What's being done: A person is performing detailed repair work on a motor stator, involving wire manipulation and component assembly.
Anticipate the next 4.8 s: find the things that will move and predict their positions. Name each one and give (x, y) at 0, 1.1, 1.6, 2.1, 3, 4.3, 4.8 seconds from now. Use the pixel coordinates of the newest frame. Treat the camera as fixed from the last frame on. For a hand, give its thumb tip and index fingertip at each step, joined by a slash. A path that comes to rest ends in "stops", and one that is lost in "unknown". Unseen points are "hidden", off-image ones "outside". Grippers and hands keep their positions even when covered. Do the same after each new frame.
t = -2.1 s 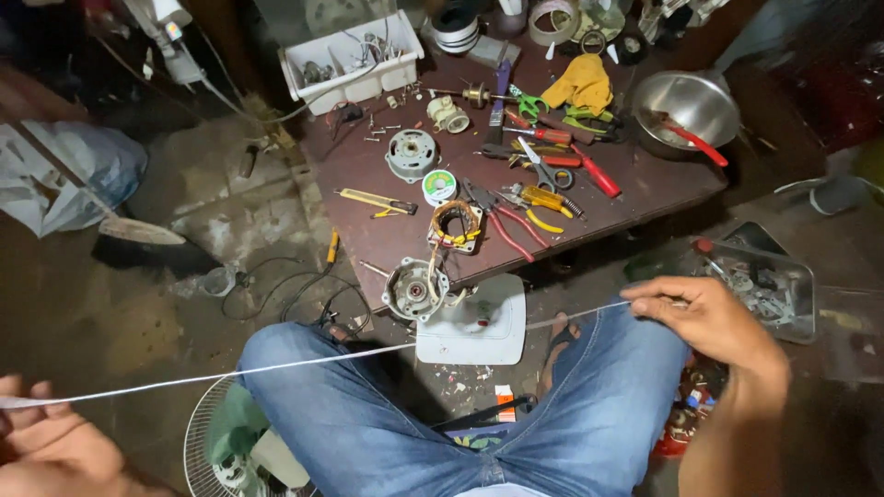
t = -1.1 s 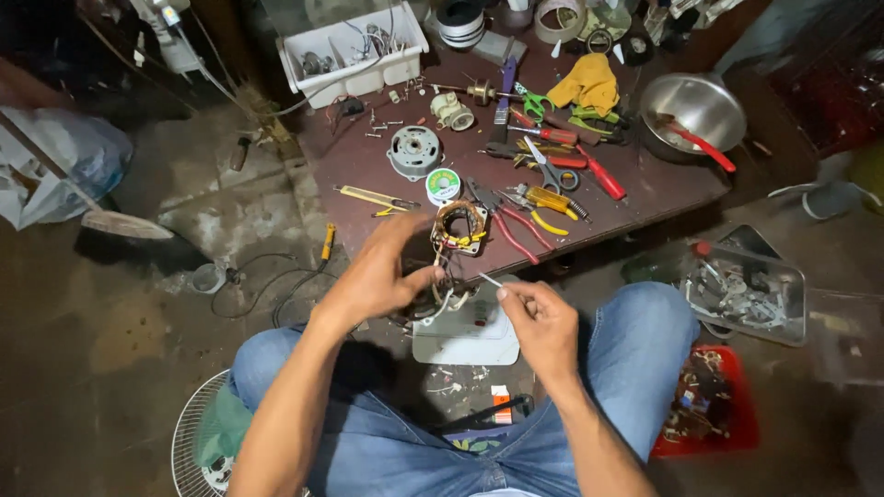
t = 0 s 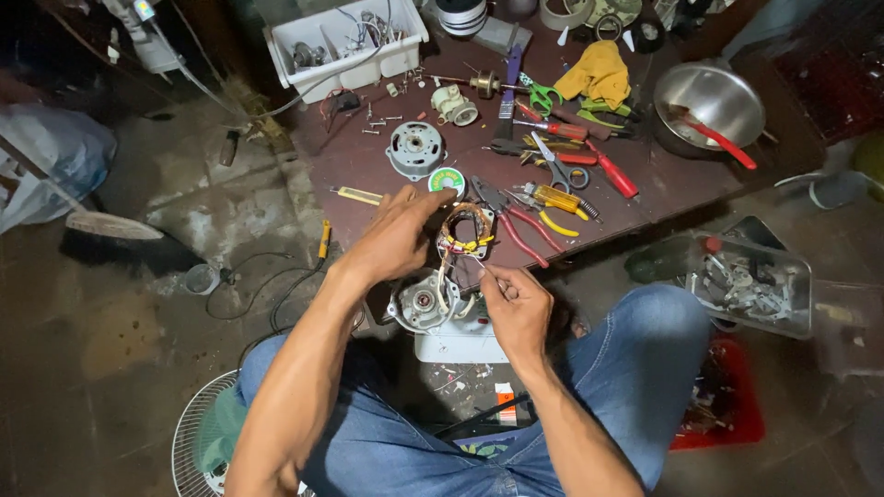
white binding string: (483, 268) (491, 276) (487, 274) (482, 269) (478, 263) (472, 247) (472, 271)
left hand: (421, 246)/(453, 195) (437, 232)/(466, 200) (444, 225)/(473, 202) (463, 216)/(480, 202) (475, 229)/(483, 204) (464, 193)/(463, 174) (484, 301)/(482, 303)
right hand: (483, 276)/(485, 268) (481, 272)/(482, 266) (477, 266)/(478, 260) (474, 258)/(475, 256) (471, 252)/(473, 254) (474, 286)/(487, 271) (480, 290)/(472, 292)

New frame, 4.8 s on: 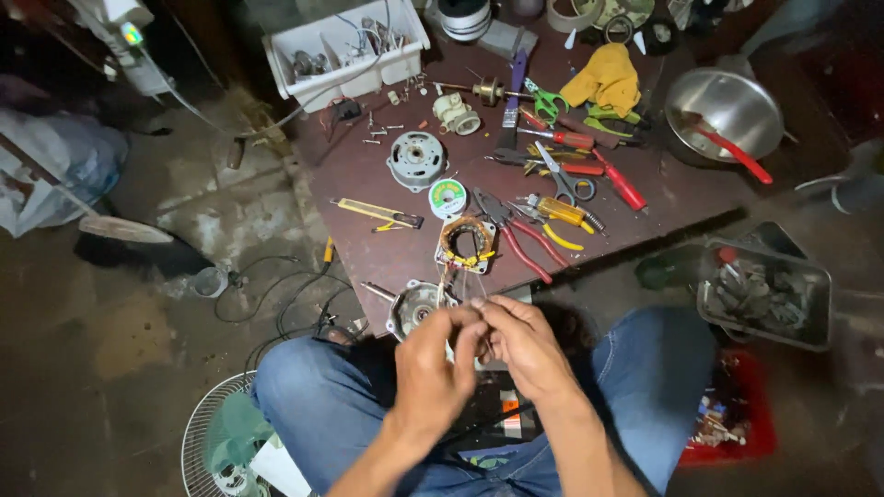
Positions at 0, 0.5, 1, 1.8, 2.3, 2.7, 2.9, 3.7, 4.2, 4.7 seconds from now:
white binding string: (467, 290) (485, 320) (466, 294) (473, 289) (494, 316) (489, 279) (514, 277) (475, 276) (476, 274) (487, 275)
left hand: (477, 324)/(475, 326) (504, 351)/(489, 327) (467, 335)/(480, 341) (458, 306)/(478, 331) (472, 289)/(479, 308) (473, 288)/(473, 311) (471, 281)/(466, 306) (472, 275)/(472, 279) (475, 272)/(466, 257) (471, 268)/(460, 250)
right hand: (477, 307)/(469, 308) (471, 284)/(454, 292) (479, 227)/(473, 238) (511, 277)/(479, 270) (498, 316)/(487, 326) (469, 318)/(484, 276) (489, 298)/(536, 266) (467, 295)/(481, 267) (476, 289)/(482, 260) (527, 273)/(526, 252)

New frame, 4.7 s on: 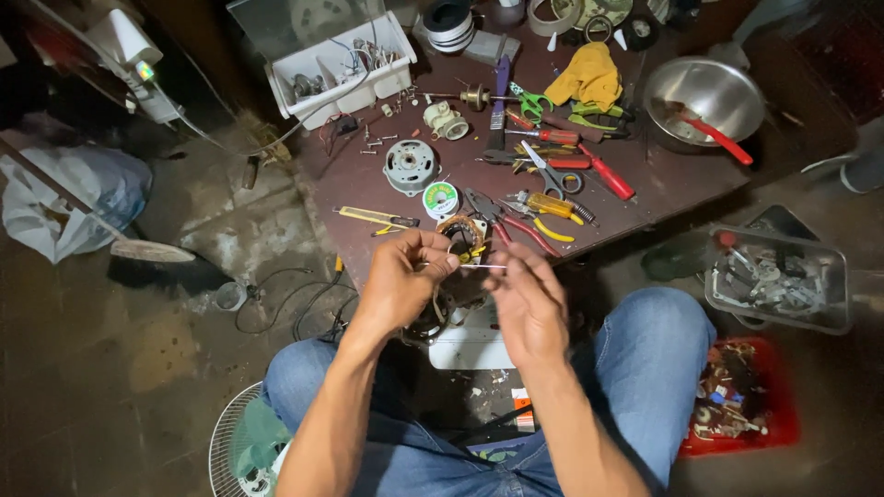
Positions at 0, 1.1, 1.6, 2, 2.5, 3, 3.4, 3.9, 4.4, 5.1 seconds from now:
white binding string: (477, 266) (462, 281) (466, 275) (465, 272) (464, 269) (471, 272) (466, 267) (456, 263) stops
left hand: (460, 261)/(450, 245) (432, 226)/(426, 213) (461, 216)/(442, 215) (438, 207)/(436, 214) (438, 216)/(426, 216) (436, 172)/(427, 205) (460, 250)/(455, 247) (455, 252)/(439, 241) (455, 248)/(424, 238) (456, 262)/(431, 237)
right hand: (514, 263)/(513, 243) (494, 347)/(491, 334) (495, 334)/(492, 319) (490, 323)/(501, 347) (491, 319)/(493, 346) (518, 305)/(514, 324) (482, 278)/(475, 280) (462, 270)/(458, 276) (466, 274)/(465, 293) (464, 274)/(463, 296)

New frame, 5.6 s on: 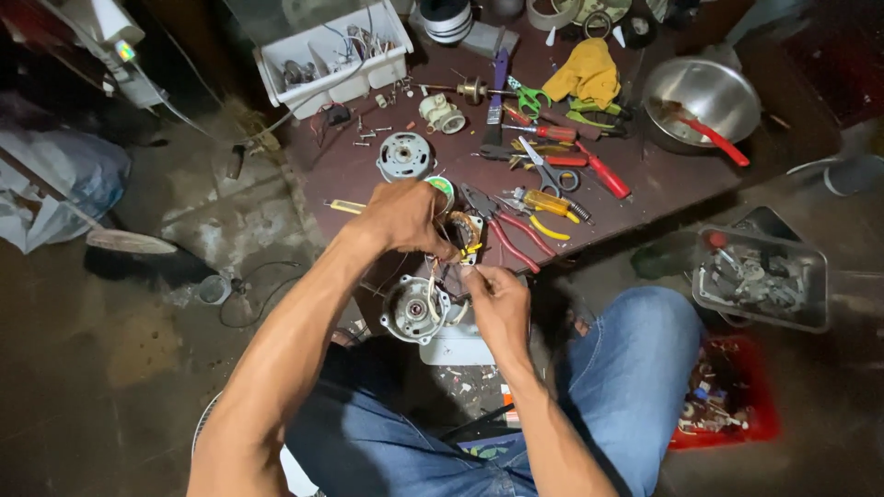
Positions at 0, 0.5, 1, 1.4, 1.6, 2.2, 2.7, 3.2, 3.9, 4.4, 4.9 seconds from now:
white binding string: (461, 264) (498, 278) (520, 283) (477, 276) (477, 263) (471, 251) (469, 254) stops
left hand: (448, 259)/(435, 232) (446, 263)/(447, 244) (452, 263)/(454, 240) (452, 260)/(453, 241) (452, 257)/(456, 239) (455, 254)/(462, 234) (456, 254)/(461, 235) (455, 258)/(458, 241) stops
right hand: (466, 272)/(468, 271) (567, 260)/(567, 268) (619, 269)/(659, 244) (502, 291)/(499, 282) (497, 276)/(494, 267) (479, 265)/(484, 258) (477, 267)/(479, 261) (470, 265)/(472, 257) (468, 271)/(469, 267) (469, 270)/(469, 263) (472, 267)/(477, 259)

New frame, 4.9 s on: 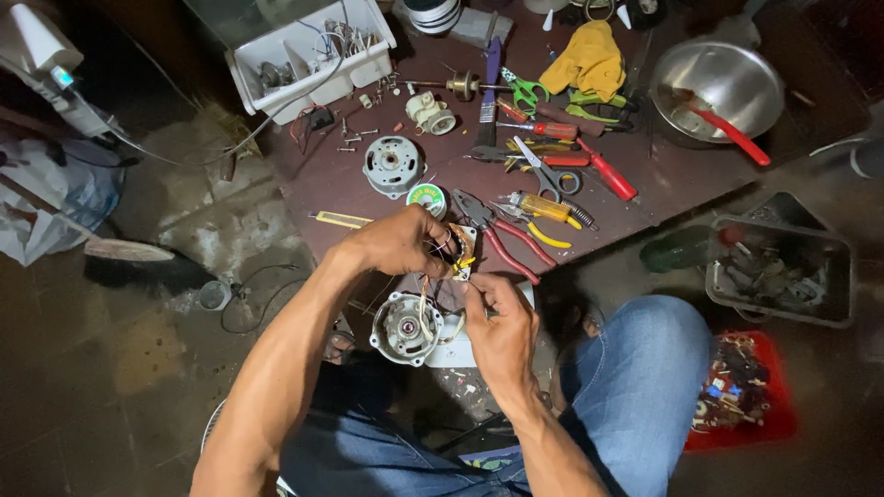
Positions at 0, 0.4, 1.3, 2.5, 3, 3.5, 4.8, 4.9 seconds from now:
white binding string: (456, 273) (456, 274) (455, 271) (452, 260) (446, 258) (435, 254) stops
left hand: (447, 279)/(452, 262) (450, 275)/(451, 257) (450, 276)/(453, 258) (449, 281)/(429, 273) (445, 281)/(442, 272) (436, 281)/(434, 268) (446, 283)/(444, 274) (444, 283)/(438, 274)
right hand: (464, 289)/(469, 281) (463, 292)/(467, 286) (462, 283)/(464, 281) (458, 285)/(465, 271) (470, 264)/(460, 272) (481, 256)/(454, 268) (478, 250)/(421, 250) (454, 253)/(454, 252)

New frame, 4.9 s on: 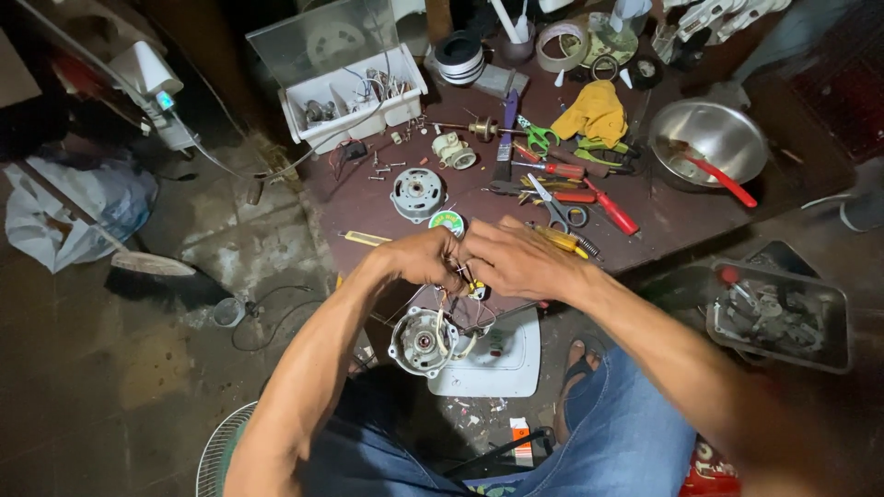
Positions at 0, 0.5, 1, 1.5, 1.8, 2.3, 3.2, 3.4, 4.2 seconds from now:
white binding string: (454, 262) (463, 276) (480, 308) (475, 290) (470, 284) (488, 295) (489, 323) (481, 311) (482, 294)
right hand: (474, 266)/(474, 265) (474, 298)/(467, 297) (488, 354)/(484, 348) (474, 318)/(482, 306) (471, 308)/(475, 306) (507, 311)/(490, 315) (497, 372)/(492, 345) (495, 345)/(491, 329) (500, 297)/(502, 288)

